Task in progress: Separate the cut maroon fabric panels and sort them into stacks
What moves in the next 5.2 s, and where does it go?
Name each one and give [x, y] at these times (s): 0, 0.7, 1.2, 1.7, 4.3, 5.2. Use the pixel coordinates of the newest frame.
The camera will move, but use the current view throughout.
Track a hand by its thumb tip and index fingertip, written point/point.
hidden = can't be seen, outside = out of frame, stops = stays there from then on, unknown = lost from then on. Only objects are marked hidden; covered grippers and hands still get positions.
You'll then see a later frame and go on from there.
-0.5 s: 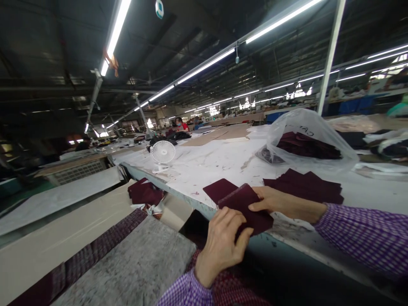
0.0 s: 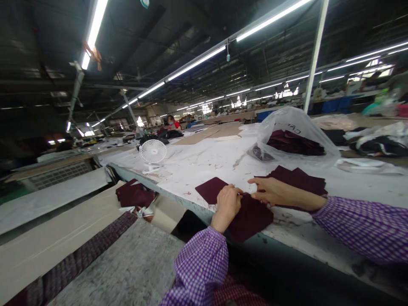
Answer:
maroon fabric panel: [249, 217] [249, 219] [249, 220] [247, 218] [290, 189] [290, 189]
maroon fabric panel: [211, 190] [211, 190] [211, 190] [211, 190] [234, 208] [216, 222]
left hand: [240, 194]/[243, 193] [242, 196]/[246, 197] [242, 195]/[247, 197] [222, 200]/[227, 203] [228, 193]/[226, 192] [204, 207]/[203, 200]
right hand: [253, 195]/[247, 189] [251, 193]/[251, 196] [251, 193]/[246, 197] unknown

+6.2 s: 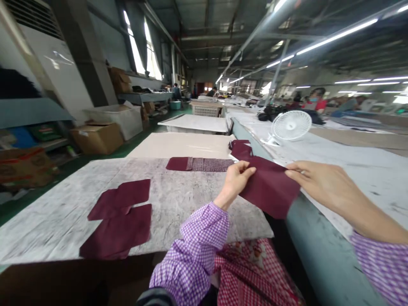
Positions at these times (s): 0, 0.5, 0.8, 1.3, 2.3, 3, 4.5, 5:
maroon fabric panel: [269, 186] [260, 248] [266, 274] [267, 279] [274, 289] [288, 291] hidden hidden
left hand: [256, 169]/[254, 171] [257, 218]/[260, 220] [266, 247]/[269, 249] [267, 256]/[269, 260] [273, 269]/[290, 264] [283, 290]/[292, 291] [287, 303]/[291, 303] unknown
right hand: [291, 173]/[287, 173] [281, 240]/[279, 246] [287, 271]/[284, 279] [273, 273]/[272, 283] [276, 273]/[273, 284] [277, 276]/[271, 280] unknown

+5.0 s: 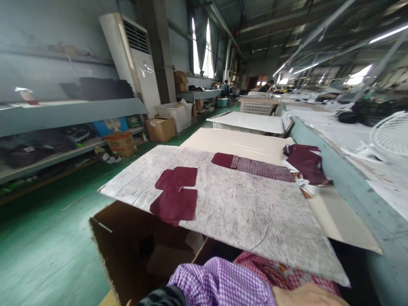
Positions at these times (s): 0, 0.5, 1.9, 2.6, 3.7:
maroon fabric panel: hidden [316, 290] [292, 243] [293, 245] [308, 247]

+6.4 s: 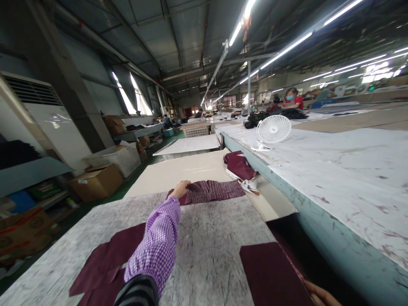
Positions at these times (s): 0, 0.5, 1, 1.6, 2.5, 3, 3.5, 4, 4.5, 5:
fanned bunch of maroon fabric panels: [194, 192] [195, 192] [194, 193] [191, 196] [170, 200] [194, 216] [299, 194] outside outside outside
left hand: [187, 189]/[192, 185] [190, 188]/[189, 186] [180, 194]/[186, 193] [177, 195]/[183, 194] [152, 186]/[160, 192] [187, 185]/[197, 186] [280, 178]/[281, 176] [326, 203]/[316, 198] [348, 220]/[356, 216] outside

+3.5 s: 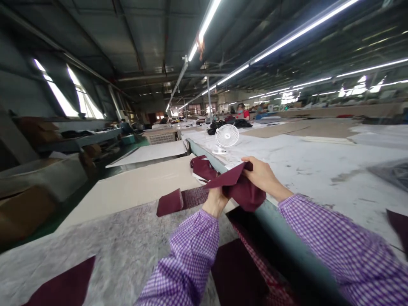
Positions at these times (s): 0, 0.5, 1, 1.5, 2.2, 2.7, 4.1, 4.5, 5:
fanned bunch of maroon fabric panels: [239, 185] [294, 202] [295, 198] [305, 198] stops
maroon fabric panel: hidden hidden hidden [319, 213] [323, 217] [371, 191] outside stops
maroon fabric panel: hidden hidden hidden hidden hidden [320, 216] [380, 282] [382, 277] [386, 281]
left hand: [227, 175]/[227, 173] [254, 188]/[249, 186] [264, 197]/[268, 193] [290, 205]/[302, 208] [312, 217]/[311, 220] [309, 220]/[307, 214] [355, 234]/[363, 238] [348, 223]/[358, 226] [356, 229]/[371, 236]
right hand: [242, 169]/[242, 160] [302, 190]/[303, 190] [311, 223]/[307, 226] [318, 213]/[318, 228] [319, 210]/[336, 224] [398, 183]/[392, 185] [389, 243]/[360, 223] outside [402, 240]/[388, 241]

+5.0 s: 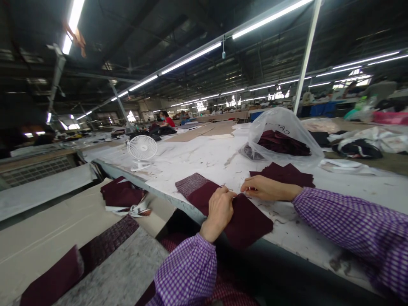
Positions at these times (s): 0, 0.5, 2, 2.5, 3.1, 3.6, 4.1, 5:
maroon fabric panel: [247, 221] [246, 220] [245, 217] [244, 217] [242, 216] [270, 185] [274, 183] [282, 179]
maroon fabric panel: hidden hidden hidden hidden hidden [213, 195] [211, 194] [167, 190]
left hand: [231, 197]/[238, 197] [231, 195]/[238, 194] [221, 202]/[224, 204] [213, 200]/[214, 197] [216, 210]/[213, 205] [210, 204]/[212, 205] [205, 201]/[211, 194] [161, 187]/[165, 188]
right hand: [246, 192]/[243, 195] [244, 190]/[245, 194] [253, 196]/[231, 199] [246, 195]/[224, 200] [236, 198]/[220, 198] [265, 171]/[271, 176] unknown

